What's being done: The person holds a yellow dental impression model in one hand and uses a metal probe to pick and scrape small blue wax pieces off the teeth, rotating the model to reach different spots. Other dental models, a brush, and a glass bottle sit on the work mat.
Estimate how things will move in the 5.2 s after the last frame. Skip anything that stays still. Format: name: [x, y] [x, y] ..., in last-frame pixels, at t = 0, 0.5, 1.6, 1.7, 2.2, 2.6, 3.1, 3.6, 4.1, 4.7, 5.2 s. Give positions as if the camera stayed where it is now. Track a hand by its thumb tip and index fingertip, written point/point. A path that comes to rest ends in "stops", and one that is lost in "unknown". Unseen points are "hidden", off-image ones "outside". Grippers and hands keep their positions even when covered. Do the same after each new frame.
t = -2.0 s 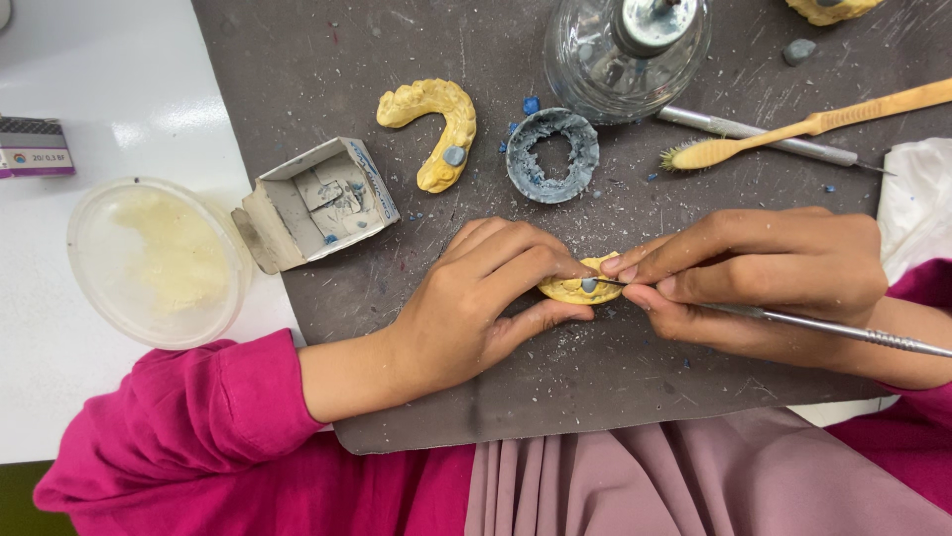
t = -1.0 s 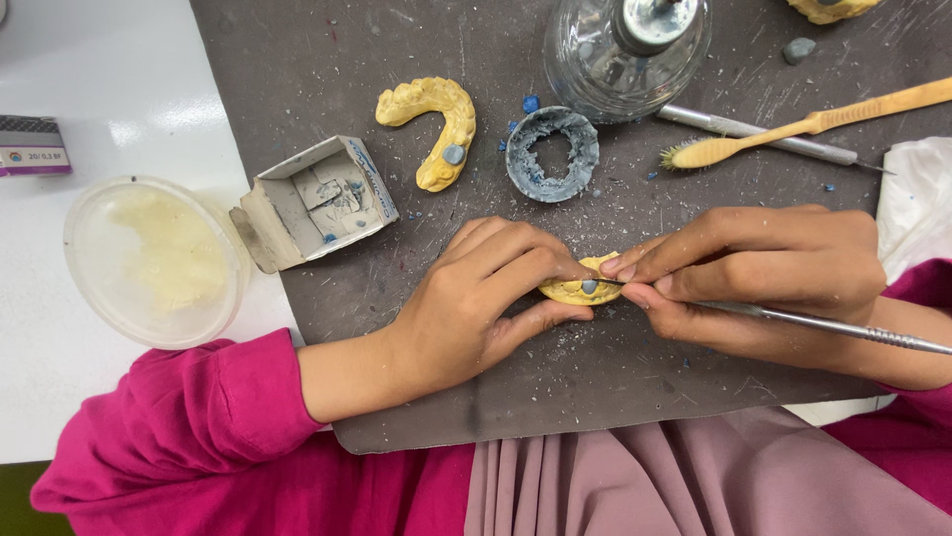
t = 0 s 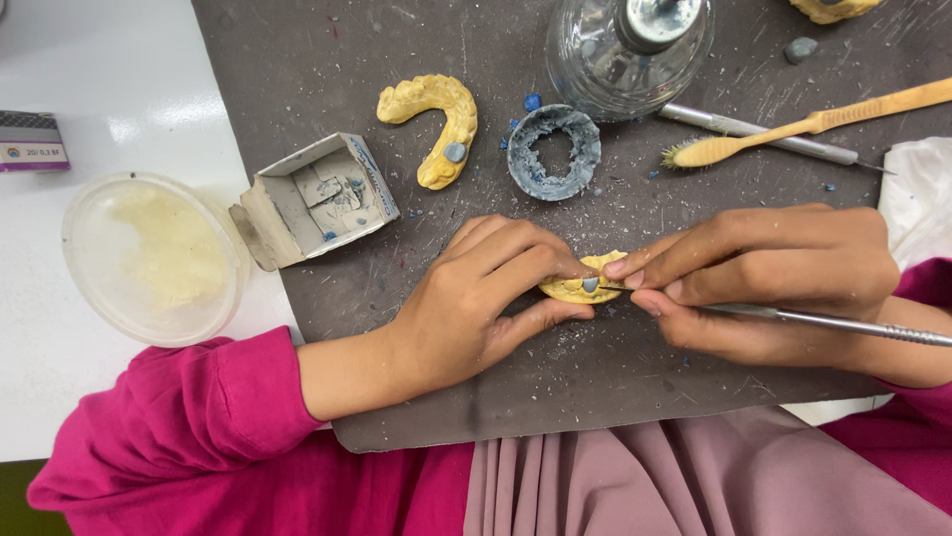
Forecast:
metal dental probe: [791, 316] [791, 312] [790, 314] [790, 317] [796, 279] [787, 309] [787, 313] [786, 311] [815, 357] [784, 316] [781, 328]
right hand: [640, 300]/[670, 288] [639, 293]/[666, 294] [635, 291]/[662, 291] [636, 292]/[664, 293] [650, 275]/[692, 271] [638, 284]/[673, 279] [637, 294]/[661, 283] [641, 294]/[663, 287] [637, 267]/[605, 274] [634, 300]/[684, 291] [637, 304]/[693, 303]

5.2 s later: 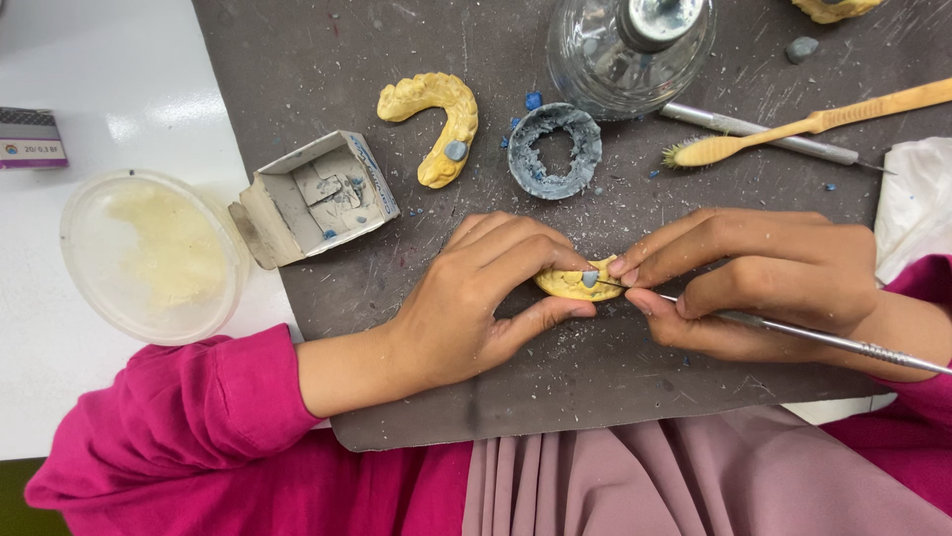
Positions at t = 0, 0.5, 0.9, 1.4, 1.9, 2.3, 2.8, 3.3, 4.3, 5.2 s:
yellow dental model with blue wax tooth: [580, 280] [580, 279] [580, 279] [580, 280] [581, 278] [581, 279] [581, 283] [582, 282] [584, 286] [593, 302]
metal dental probe: [781, 328] [781, 326] [781, 321] [779, 335] [780, 329] [782, 324] [781, 344] [789, 323] [783, 333] [880, 319]
left hand: [587, 322]/[579, 272] [586, 317]/[580, 265] [589, 318]/[578, 264] [590, 320]/[581, 263] [588, 317]/[577, 264] [590, 320]/[579, 266] [590, 326]/[580, 268] [588, 322]/[578, 264] [588, 325]/[576, 271] [591, 345]/[585, 290]
right hand: [637, 303]/[693, 302] [634, 302]/[688, 299] [634, 294]/[686, 296] [630, 310]/[681, 303] [630, 299]/[683, 296] [631, 297]/[683, 298] [629, 310]/[682, 307] [640, 300]/[686, 301] [641, 300]/[695, 307] [765, 229]/[697, 212]

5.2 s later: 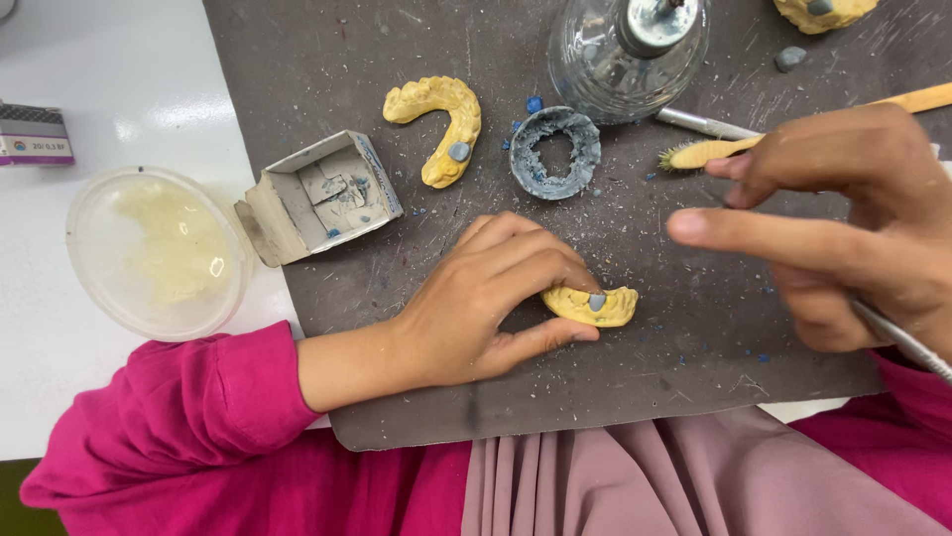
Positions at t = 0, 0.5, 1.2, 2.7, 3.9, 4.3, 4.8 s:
yellow dental model with blue wax tooth: [591, 304] [560, 286] [606, 294] stops
metal dental probe: [870, 316] [814, 297] [835, 370] [826, 388] [828, 375] [827, 393] [825, 392]
left hand: [589, 345]/[583, 292] [576, 325]/[588, 270] [591, 354]/[652, 250] [594, 360]/[662, 263] [593, 359]/[652, 266] [598, 358]/[660, 258] [598, 353]/[648, 255]
right hand: [758, 230]/[692, 213] [697, 323]/[717, 265] [690, 338]/[715, 323] [682, 351]/[716, 343] [682, 339]/[715, 338] [679, 348]/[711, 346] [676, 341]/[715, 345]

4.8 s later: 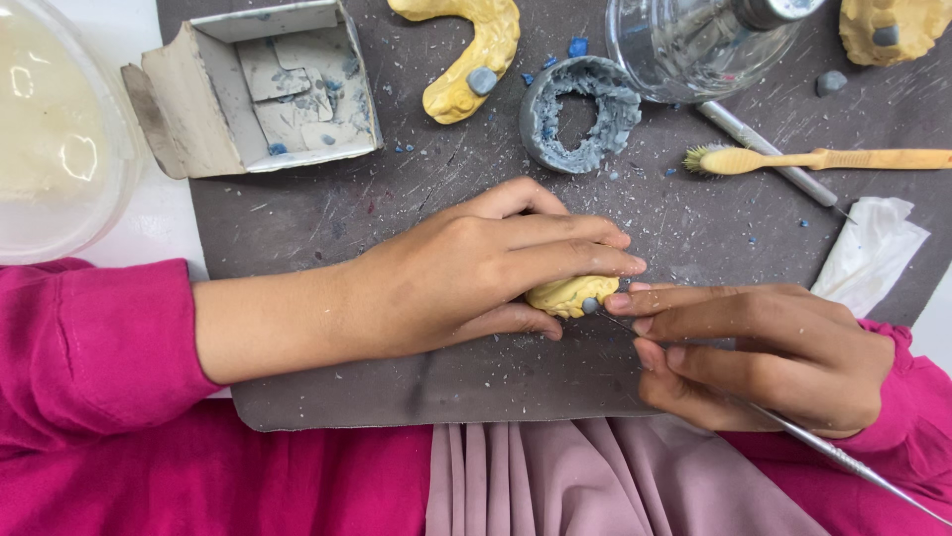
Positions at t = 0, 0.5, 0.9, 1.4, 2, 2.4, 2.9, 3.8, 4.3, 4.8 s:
yellow dental model with blue wax tooth: [574, 293] [574, 293] [574, 292] [575, 297] [579, 284] [604, 303] [939, 102] outside [672, 266] [636, 331]
metal dental probe: [769, 415] [770, 416] [768, 413] [829, 379] [840, 404] [773, 307] outside outside [676, 193] [631, 235]
left hand: [551, 344]/[633, 256] [552, 349]/[637, 261] [551, 348]/[632, 263] [549, 354]/[652, 268] [556, 347]/[636, 256] [577, 362]/[648, 293] [592, 306]/[656, 227] [589, 329]/[601, 311] [576, 310]/[605, 306] [572, 356]/[606, 324]
right hand: [634, 345]/[678, 357] [632, 341]/[683, 356] [638, 347]/[680, 356] [712, 329]/[716, 327] [734, 278]/[695, 301] [649, 308]/[642, 234] [911, 101]/outside outside/[951, 70] [682, 272]/[640, 260] [628, 290]/[608, 290]

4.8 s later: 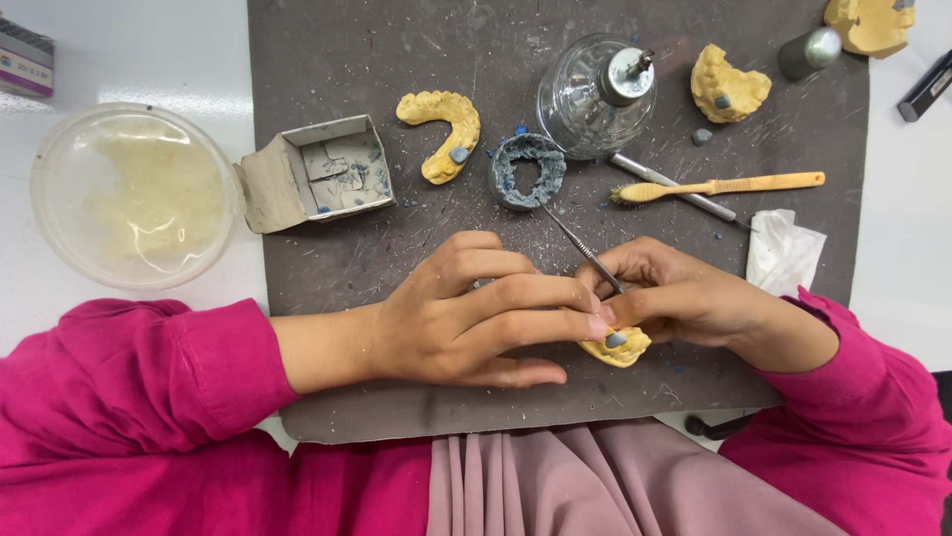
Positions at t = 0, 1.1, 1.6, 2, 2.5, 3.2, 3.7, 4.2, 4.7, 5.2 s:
yellow dental model with blue wax tooth: [614, 342] [554, 337] [552, 322] [545, 311] [555, 314] [551, 326] [552, 320] [550, 314] [522, 303] [504, 289]
metal dental probe: [602, 270] [760, 404] [706, 384] [675, 381] [717, 374] [683, 378] [661, 381] [659, 375] [629, 361] [605, 346]
left hand: [560, 363]/[577, 322] [562, 377]/[560, 321] [561, 365]/[560, 304] [560, 349]/[563, 295] [559, 354]/[561, 297] [559, 367]/[565, 312] [554, 358]/[561, 302] [551, 353]/[559, 299] [529, 337]/[528, 281] [505, 320]/[501, 274]
right hand: [607, 315]/[592, 320] [660, 386]/[705, 366] [674, 439]/[638, 349] [620, 420]/[630, 348] [698, 431]/[673, 349] [625, 434]/[635, 360] [630, 438]/[634, 357] [620, 430]/[625, 346] [581, 405]/[599, 334] [551, 383]/[561, 321]

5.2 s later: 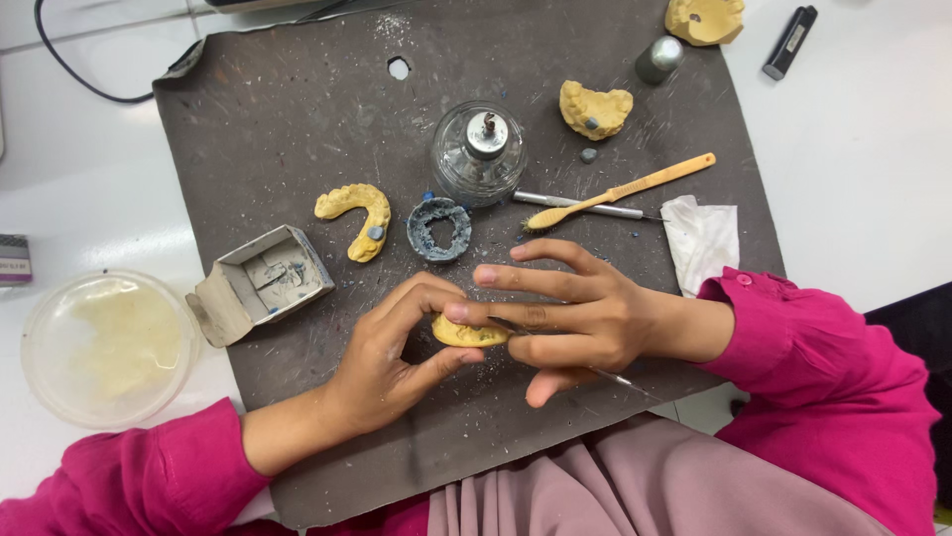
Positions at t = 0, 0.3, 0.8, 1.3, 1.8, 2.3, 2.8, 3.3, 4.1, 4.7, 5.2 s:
yellow dental model with blue wax tooth: [469, 329] [465, 313] [484, 306] [481, 285] [489, 300] [500, 304] [497, 325] [500, 349] [501, 329] stops
metal dental probe: [573, 357] [577, 370] [590, 341] [578, 333] [623, 328] [632, 336] [607, 340] [604, 364] [628, 352] [618, 390] [605, 391]
left hand: [477, 358]/[462, 316] [471, 338]/[464, 305] [488, 334]/[479, 288] [495, 311]/[482, 273] [505, 334]/[489, 290] [504, 341]/[486, 295] [516, 358]/[500, 314] [511, 374]/[503, 341] [527, 362]/[502, 288] stops
right hand: [528, 407]/[531, 345] [528, 415]/[539, 356] [546, 379]/[544, 324] [537, 374]/[547, 318] [585, 371]/[597, 319] [575, 321]/[588, 302] [553, 343]/[550, 316] [564, 363]/[551, 358] [568, 353]/[575, 322] [560, 375]/[567, 367] [550, 373]/[564, 364]

